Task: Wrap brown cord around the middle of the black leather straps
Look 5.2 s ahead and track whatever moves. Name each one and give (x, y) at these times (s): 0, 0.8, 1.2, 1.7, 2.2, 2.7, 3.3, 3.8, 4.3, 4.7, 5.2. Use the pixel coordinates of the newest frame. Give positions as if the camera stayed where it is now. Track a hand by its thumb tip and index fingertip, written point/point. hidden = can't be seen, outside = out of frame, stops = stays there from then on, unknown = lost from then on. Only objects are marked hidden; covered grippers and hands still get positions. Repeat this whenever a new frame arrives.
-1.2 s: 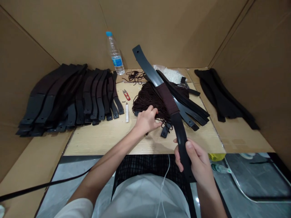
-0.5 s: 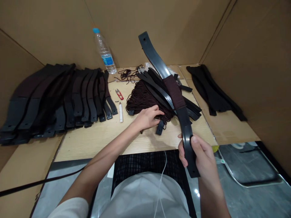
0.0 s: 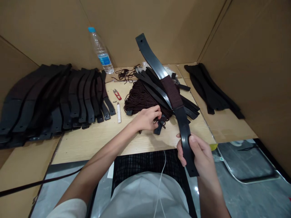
black leather strap with brown cord wrapping: (173, 95) (173, 95) (172, 95) (172, 95) (172, 95) (171, 97) (169, 96) (166, 97) stops
left hand: (156, 122)/(159, 121) (153, 116)/(160, 114) (155, 124)/(157, 126) (158, 122)/(159, 121) (154, 125)/(160, 118) (158, 118)/(160, 118) (148, 116)/(150, 115) (144, 119)/(149, 114) (149, 122)/(150, 122) (141, 115)/(143, 115) (133, 105)/(136, 104)
right hand: (189, 135)/(177, 138) (190, 134)/(178, 137) (189, 133)/(177, 136) (189, 134)/(178, 136) (189, 134)/(177, 137) (188, 134)/(176, 137) (187, 135)/(176, 138) (184, 135)/(173, 138) stops

